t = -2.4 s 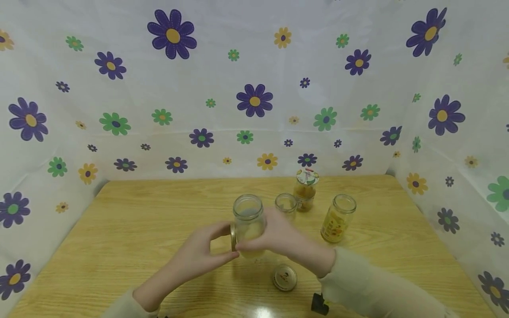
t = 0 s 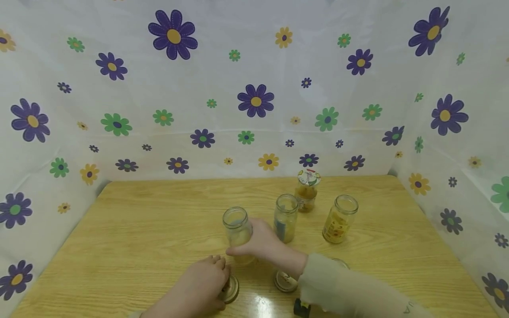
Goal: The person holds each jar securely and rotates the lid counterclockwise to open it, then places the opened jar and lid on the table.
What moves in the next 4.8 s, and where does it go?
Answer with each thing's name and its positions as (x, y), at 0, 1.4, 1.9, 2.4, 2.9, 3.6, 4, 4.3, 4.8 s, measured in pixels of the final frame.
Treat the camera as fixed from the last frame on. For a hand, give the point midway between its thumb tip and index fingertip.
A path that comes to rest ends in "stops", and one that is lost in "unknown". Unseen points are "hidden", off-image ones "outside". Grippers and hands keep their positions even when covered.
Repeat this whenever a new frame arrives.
clear glass jar: (239, 234) (233, 235) (232, 234) (229, 230) (228, 225) stops
right hand: (223, 236) (217, 237) (218, 236) (216, 234) (214, 229) stops

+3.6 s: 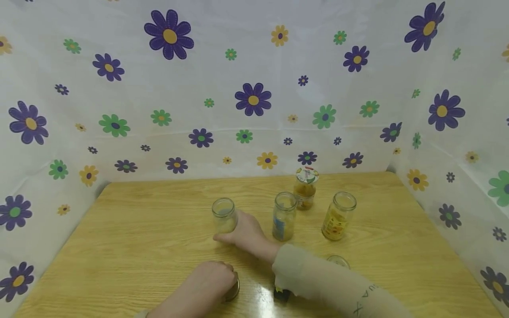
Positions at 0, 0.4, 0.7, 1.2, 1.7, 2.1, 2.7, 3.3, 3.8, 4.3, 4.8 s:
right hand: (213, 224) (215, 225) (215, 225) (215, 225) (214, 225) (214, 225) (213, 222) (215, 218) (217, 204) (220, 190) (232, 173)

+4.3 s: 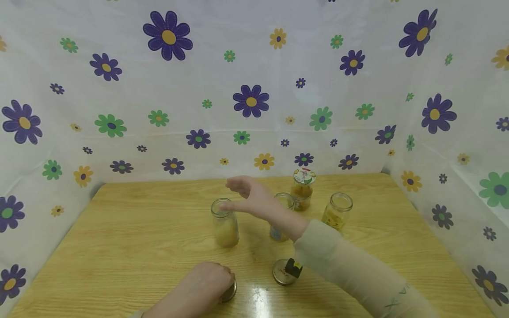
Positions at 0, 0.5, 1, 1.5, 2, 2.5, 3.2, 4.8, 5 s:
right hand: (218, 190) (230, 173) (255, 156) (276, 153) (285, 158) (291, 161) (291, 169) (288, 187) (289, 188)

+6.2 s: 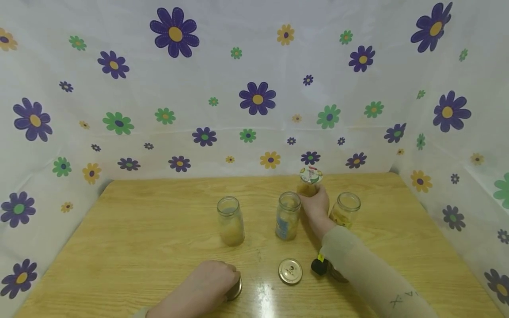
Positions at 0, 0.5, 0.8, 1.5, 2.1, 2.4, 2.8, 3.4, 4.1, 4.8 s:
glass jar of yellow fruit: (309, 190) (309, 189) (308, 188) (303, 182) (304, 176) (305, 173) (304, 173) (308, 166) (301, 176) (287, 203)
white fruit-patterned lid: (311, 175) (312, 175) (310, 173) (306, 166) (308, 157) (309, 153) (309, 152) (314, 143) (304, 152) (288, 180)
left hand: (220, 282) (219, 282) (220, 282) (219, 283) (221, 282) (222, 282) (222, 279) (226, 276) (232, 266) (243, 238)
right hand: (294, 188) (294, 188) (294, 187) (289, 181) (289, 175) (289, 172) (288, 172) (288, 166) (279, 177) (268, 202)

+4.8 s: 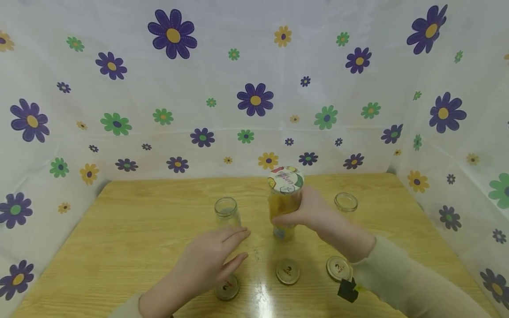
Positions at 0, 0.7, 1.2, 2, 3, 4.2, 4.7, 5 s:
glass jar of yellow fruit: (284, 203) (271, 226) (267, 234) (260, 244) (258, 243) (258, 243) (254, 245) (253, 245)
white fruit-patterned lid: (285, 180) (271, 206) (266, 215) (261, 223) (258, 222) (258, 222) (253, 226) (253, 226)
left hand: (241, 239) (249, 219) (252, 216) (256, 217) (256, 218) (255, 218) (259, 221) (259, 221)
right hand: (265, 202) (254, 226) (250, 235) (242, 243) (240, 242) (240, 244) (236, 247) (236, 248)

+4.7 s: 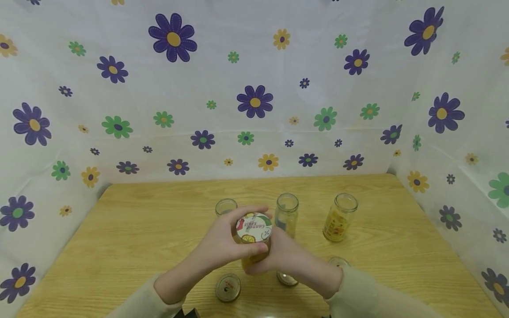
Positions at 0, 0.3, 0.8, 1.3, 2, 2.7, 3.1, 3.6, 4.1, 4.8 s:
glass jar of yellow fruit: (254, 246) (254, 246) (254, 244) (253, 243) (253, 243) (253, 240) (250, 236) (243, 228) (237, 227) (232, 224)
white fruit-patterned lid: (254, 227) (253, 227) (252, 226) (252, 226) (248, 226) (234, 223) (228, 222) (220, 222) (206, 221) (183, 231)
left hand: (259, 222) (260, 222) (259, 221) (258, 219) (255, 220) (243, 216) (237, 215) (229, 213) (215, 213) (193, 219)
right hand: (237, 248) (236, 249) (237, 248) (236, 246) (234, 247) (236, 241) (232, 239) (224, 233) (220, 232) (215, 231)

